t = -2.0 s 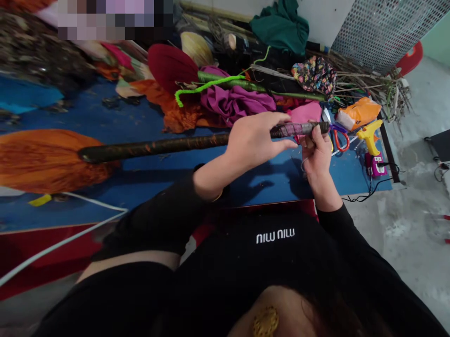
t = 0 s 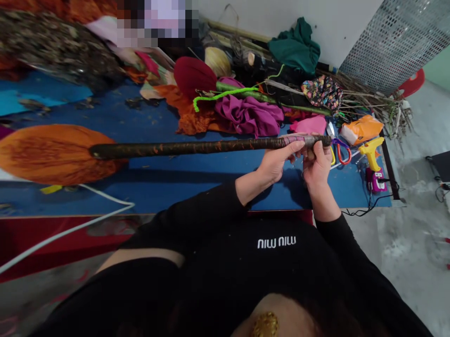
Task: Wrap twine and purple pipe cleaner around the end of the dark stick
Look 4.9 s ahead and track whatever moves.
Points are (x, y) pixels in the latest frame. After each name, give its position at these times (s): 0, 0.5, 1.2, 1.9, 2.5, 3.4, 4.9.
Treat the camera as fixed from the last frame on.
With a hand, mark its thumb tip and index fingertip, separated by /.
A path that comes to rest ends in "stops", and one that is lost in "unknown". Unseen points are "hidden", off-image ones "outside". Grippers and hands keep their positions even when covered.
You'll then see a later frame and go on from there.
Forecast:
dark stick with orange fabric head: (179, 148) (178, 147) (173, 147) (168, 147) (170, 149) (170, 149) (184, 147)
red and yellow handled scissors: (337, 147) (337, 147) (337, 147) (332, 158) (322, 176) (324, 174) (339, 150)
left hand: (307, 142)/(301, 145) (303, 143)/(298, 143) (301, 141)/(296, 142) (304, 141)/(301, 139) (304, 145)/(303, 134) (304, 147)/(304, 136) (306, 147)/(305, 139)
right hand: (317, 138)/(312, 143) (310, 144)/(312, 145) (352, 151)/(354, 149) unknown

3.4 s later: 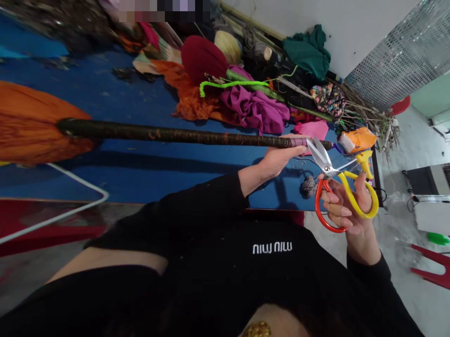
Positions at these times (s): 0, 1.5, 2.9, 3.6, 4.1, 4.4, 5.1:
dark stick with orange fabric head: (167, 135) (183, 134) (169, 134) (174, 135) (186, 135) (189, 134) (173, 129)
red and yellow handled scissors: (335, 178) (335, 157) (332, 152) stops
left hand: (308, 150)/(308, 140) (310, 150)/(308, 143) (308, 151)/(301, 147) (306, 151)/(303, 146) (311, 151)/(310, 144) (311, 151)/(308, 142) (307, 146)/(303, 147)
right hand: (358, 171)/(323, 180) (331, 161)/(341, 155) (296, 141)/(293, 142) (354, 138)/(357, 132) (345, 150)/(354, 142) (336, 153)/(341, 148) (305, 150)/(303, 137)

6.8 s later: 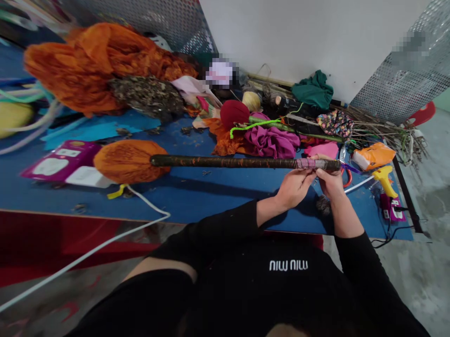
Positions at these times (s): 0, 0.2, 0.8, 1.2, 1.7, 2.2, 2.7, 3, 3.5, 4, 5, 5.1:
dark stick with orange fabric head: (221, 162) (219, 160) (215, 160) (216, 160) (218, 149) (215, 153) (217, 154) (216, 154) (217, 158) (218, 165) (215, 157) (216, 156)
small bundle of brown twine: hidden hidden hidden hidden (319, 166) (328, 166) (324, 170) (334, 161) (334, 147) (324, 149) (364, 154) (366, 152)
left hand: (316, 174)/(315, 180) (312, 175)/(316, 177) (301, 167)/(315, 154) (302, 164)/(313, 159) (302, 148)/(312, 141) (303, 152)/(311, 145) (309, 158)/(314, 151) (306, 156)/(312, 150) (305, 163)/(310, 156) (309, 170)/(314, 166) (307, 157)/(314, 151) (307, 157)/(315, 151)
right hand: (314, 170)/(316, 155) (312, 168)/(312, 153) (311, 169)/(313, 161) (311, 168)/(313, 158) (314, 161)/(309, 166) (327, 167)/(318, 177) (319, 171)/(312, 181) (332, 165)/(321, 172) (331, 141)/(320, 149) (318, 142)/(312, 151) (365, 142)/(367, 153) (368, 139)/(367, 151)

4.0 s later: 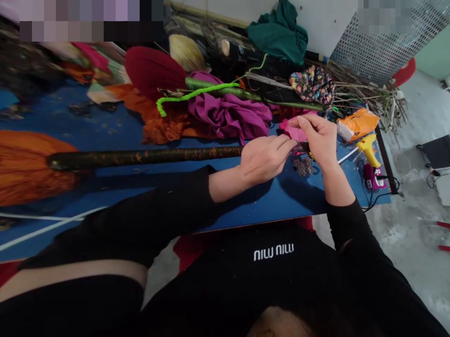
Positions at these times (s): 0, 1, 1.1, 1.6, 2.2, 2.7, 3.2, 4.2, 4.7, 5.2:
dark stick with orange fabric head: (155, 155) (145, 145) (145, 144) (134, 132) (135, 131) (138, 134) (147, 141) (151, 150) (142, 140) (126, 129)
small bundle of brown twine: (304, 122) (351, 125) (353, 122) (336, 127) (308, 137) (299, 146) (323, 119) (307, 119) (355, 122) (340, 129)
left hand: (289, 149)/(294, 144) (283, 133)/(293, 125) (284, 133)/(293, 124) (280, 124)/(294, 111) (283, 120)/(294, 109) (285, 127)/(290, 117) (283, 136)/(289, 126) (286, 142)/(298, 135) (285, 133)/(294, 122) (282, 120)/(295, 106)
right hand: (295, 113)/(289, 124) (353, 109)/(353, 123) (356, 105)/(354, 120) (310, 121)/(312, 127) (309, 150)/(297, 156) (298, 148)/(287, 160) (326, 122)/(309, 131) (306, 117)/(298, 134) (365, 98)/(357, 113) unknown

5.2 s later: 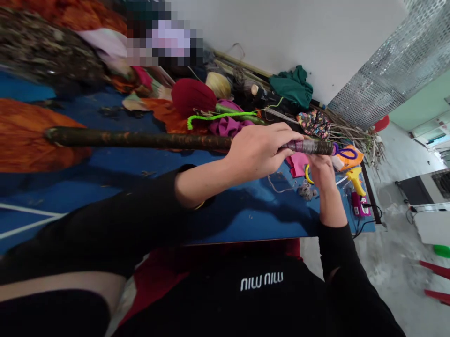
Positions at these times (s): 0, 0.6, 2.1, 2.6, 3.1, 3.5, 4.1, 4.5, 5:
dark stick with orange fabric head: (160, 140) (160, 142) (165, 155) (166, 155) (164, 146) (165, 140) (163, 141) (168, 143) (167, 145)
small bundle of brown twine: (333, 160) (313, 167) (313, 148) (313, 148) (342, 153) (332, 157) (308, 165) (304, 168) (322, 152)
left hand: (288, 147)/(299, 139) (289, 149)/(299, 141) (290, 163)/(295, 155) (290, 163)/(297, 156) (286, 157)/(295, 148) (288, 147)/(298, 140) (288, 149)/(297, 143) (290, 153)/(295, 146) (286, 158)/(291, 151)

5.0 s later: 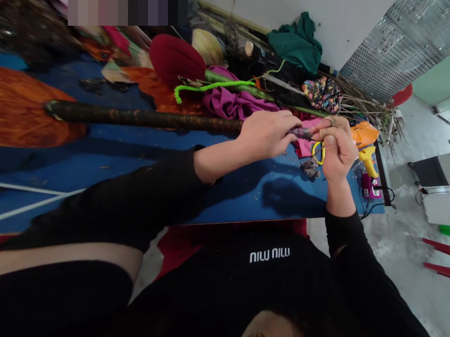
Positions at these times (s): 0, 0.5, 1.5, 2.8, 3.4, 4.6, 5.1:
dark stick with orange fabric head: (158, 119) (160, 127) (163, 101) (159, 102) (161, 104) (162, 108) (164, 114)
small bundle of brown twine: (333, 126) (319, 123) (391, 150) (378, 129) hidden (307, 151) (335, 127)
left hand: (292, 135)/(297, 128) (294, 142)/(299, 131) (300, 121)/(298, 122) (294, 120)/(298, 117) (293, 119)/(303, 117) (299, 126)/(303, 121) (296, 132)/(300, 127)
right hand: (330, 135)/(312, 138) (322, 125)/(307, 134) (351, 139)/(356, 132) (385, 128)/(367, 125) (327, 123)/(325, 130) (304, 153)/(294, 164) (337, 138)/(317, 141)

